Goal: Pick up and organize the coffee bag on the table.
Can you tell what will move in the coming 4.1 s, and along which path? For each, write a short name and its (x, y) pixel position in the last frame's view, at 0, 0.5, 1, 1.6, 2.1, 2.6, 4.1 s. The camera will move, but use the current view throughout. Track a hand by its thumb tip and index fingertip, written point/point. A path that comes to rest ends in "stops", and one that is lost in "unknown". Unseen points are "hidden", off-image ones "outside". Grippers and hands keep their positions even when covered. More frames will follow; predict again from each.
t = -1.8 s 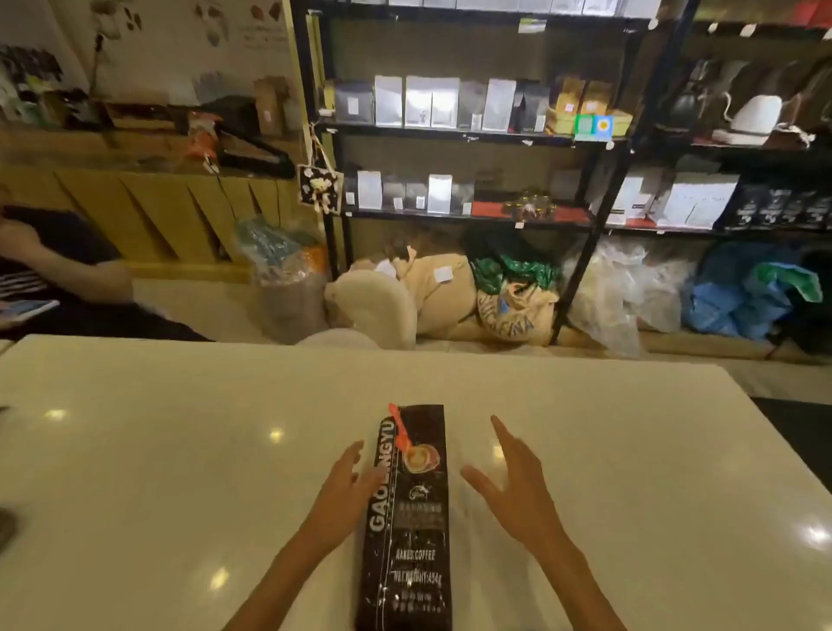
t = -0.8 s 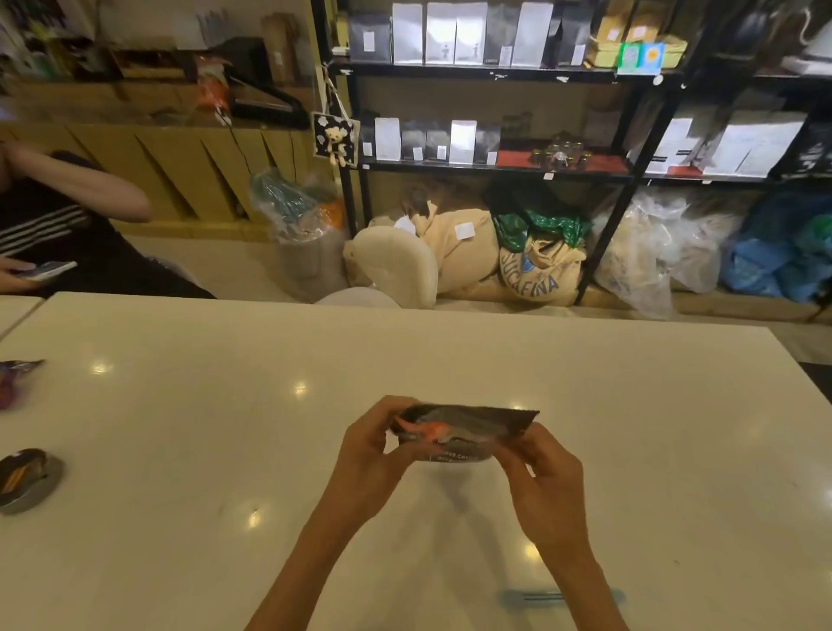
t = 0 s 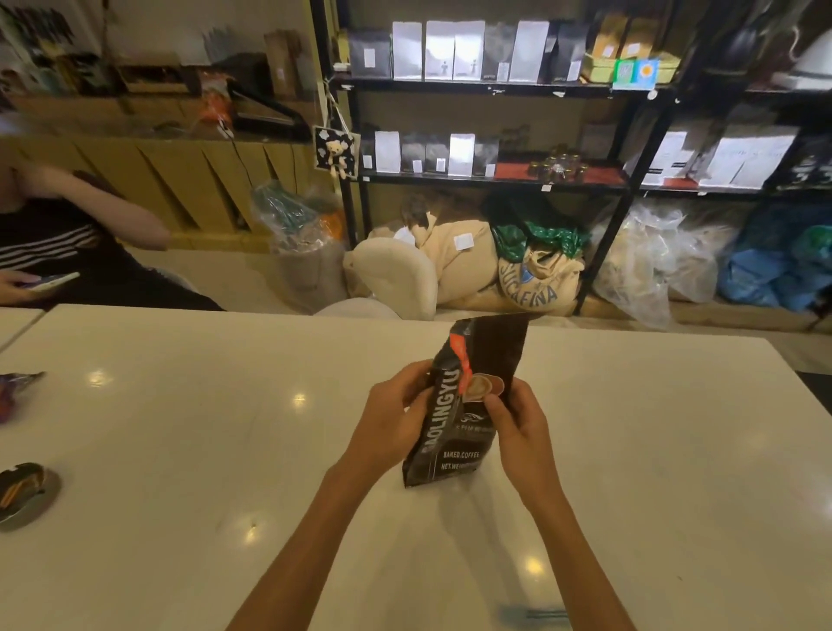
dark brown Gaolingyu coffee bag: (460, 406) (449, 420) (467, 404) (456, 428) (449, 445) (458, 447) (462, 473)
left hand: (433, 384)/(448, 371) (417, 379)/(431, 382) (430, 401)/(445, 384) (425, 398)/(432, 391) (429, 416)/(437, 386) (432, 404)/(433, 403) (430, 426)/(431, 417)
right hand: (488, 393)/(483, 381) (433, 370)/(436, 298) (445, 303)/(443, 301) (451, 337)/(473, 273) (477, 422)/(474, 388) (482, 410)/(486, 401) (566, 558)/(564, 536)

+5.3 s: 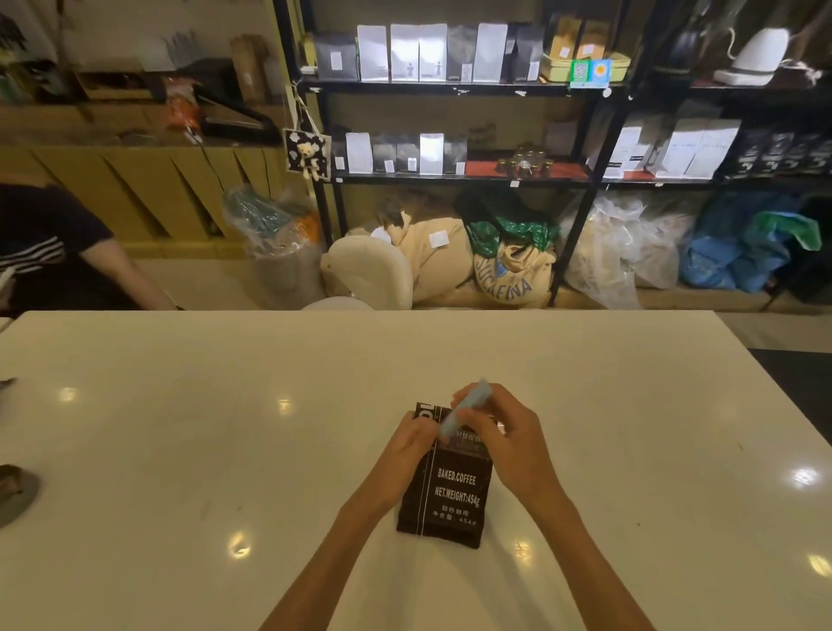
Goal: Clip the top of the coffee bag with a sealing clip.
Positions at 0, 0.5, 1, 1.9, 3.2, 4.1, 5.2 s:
light blue sealing clip: (465, 409) (440, 423) (443, 435) (547, 424) (448, 421) (447, 414) (444, 413)
left hand: (434, 422)/(443, 441) (421, 412)/(434, 428) (427, 408)/(439, 428) (425, 432)/(417, 396) (436, 432)/(408, 403) (435, 429)/(420, 405) (418, 408)/(419, 406)
right hand: (460, 406)/(455, 397) (456, 423)/(454, 414) (447, 427)/(451, 414) (571, 441)/(573, 437) (465, 423)/(482, 409) (464, 416)/(476, 402) (449, 414)/(460, 413)

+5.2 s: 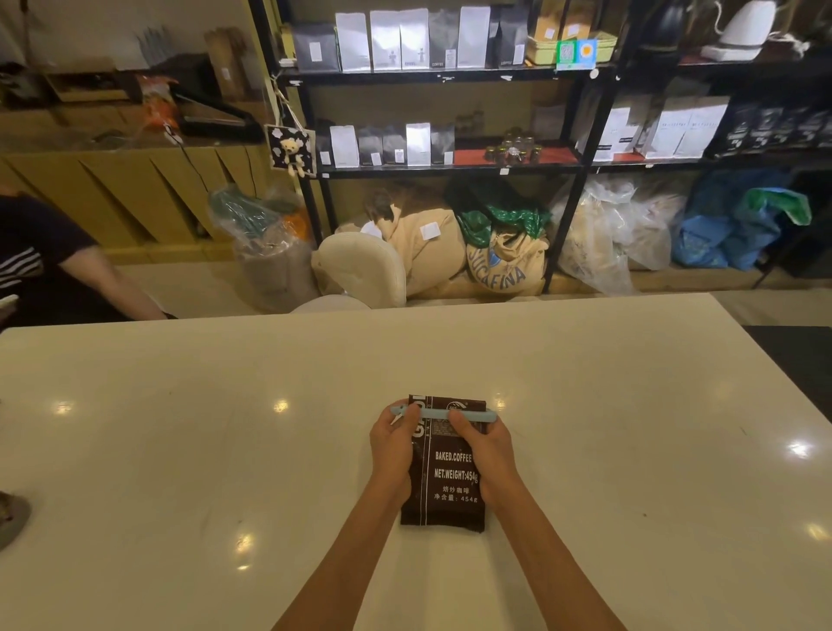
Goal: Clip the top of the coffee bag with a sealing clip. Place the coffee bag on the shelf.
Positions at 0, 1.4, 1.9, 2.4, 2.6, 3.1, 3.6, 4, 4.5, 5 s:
dark brown Gaolingyu coffee bag: (445, 464) (447, 463) (449, 440) (425, 438) (434, 436) (415, 452) (591, 502) outside outside outside
light blue sealing clip: (443, 414) (445, 414) (444, 394) (416, 395) (424, 391) (408, 404) (601, 445) outside outside outside
left hand: (416, 408)/(417, 406) (416, 407)/(418, 401) (436, 413)/(426, 407) (396, 417)/(406, 421) (422, 429)/(410, 421) (379, 442)/(395, 444) (575, 471)/(576, 469) outside outside outside
right hand: (448, 414)/(459, 411) (449, 417)/(461, 410) (457, 393)/(458, 397) (449, 413)/(443, 423) (467, 412)/(448, 422) (452, 431)/(436, 443) (628, 497)/(616, 499) outside outside outside

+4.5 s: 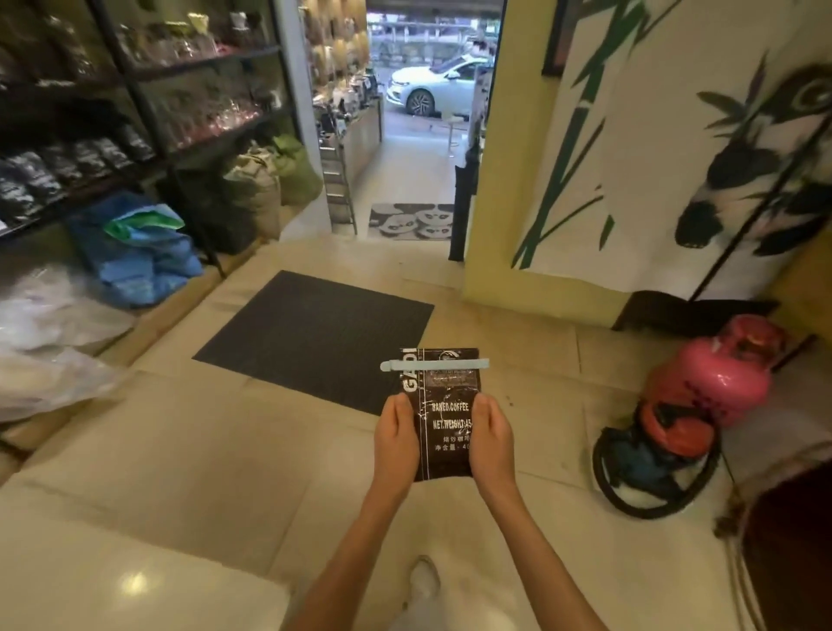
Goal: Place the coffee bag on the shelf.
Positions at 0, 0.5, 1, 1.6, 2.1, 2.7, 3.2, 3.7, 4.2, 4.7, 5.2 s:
dark brown Gaolingyu coffee bag: (443, 414) (367, 250) (198, 235) outside outside outside outside outside outside outside outside
light blue sealing clip: (435, 366) (353, 216) (174, 208) outside outside outside outside outside outside outside outside
left hand: (404, 397)/(423, 412) (339, 245)/(352, 253) (170, 242)/(187, 250) outside outside outside outside outside outside outside outside
right hand: (479, 399)/(459, 411) (386, 235)/(378, 244) (209, 218)/(203, 227) outside outside outside outside outside outside outside outside

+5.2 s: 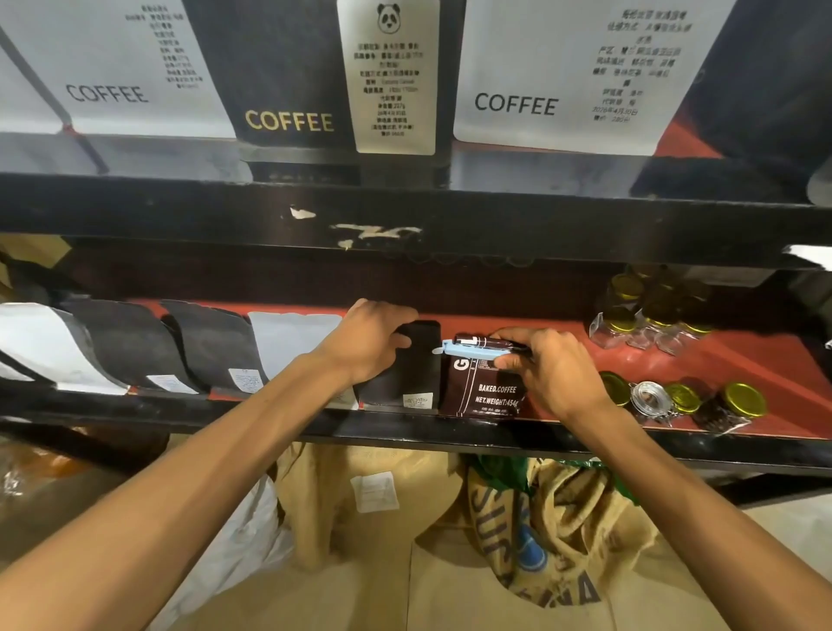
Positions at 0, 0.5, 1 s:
light blue sealing clip: (474, 350) (474, 352) (495, 351)
right hand: (492, 360)/(492, 331) (512, 347)/(536, 297) (497, 409)/(532, 382)

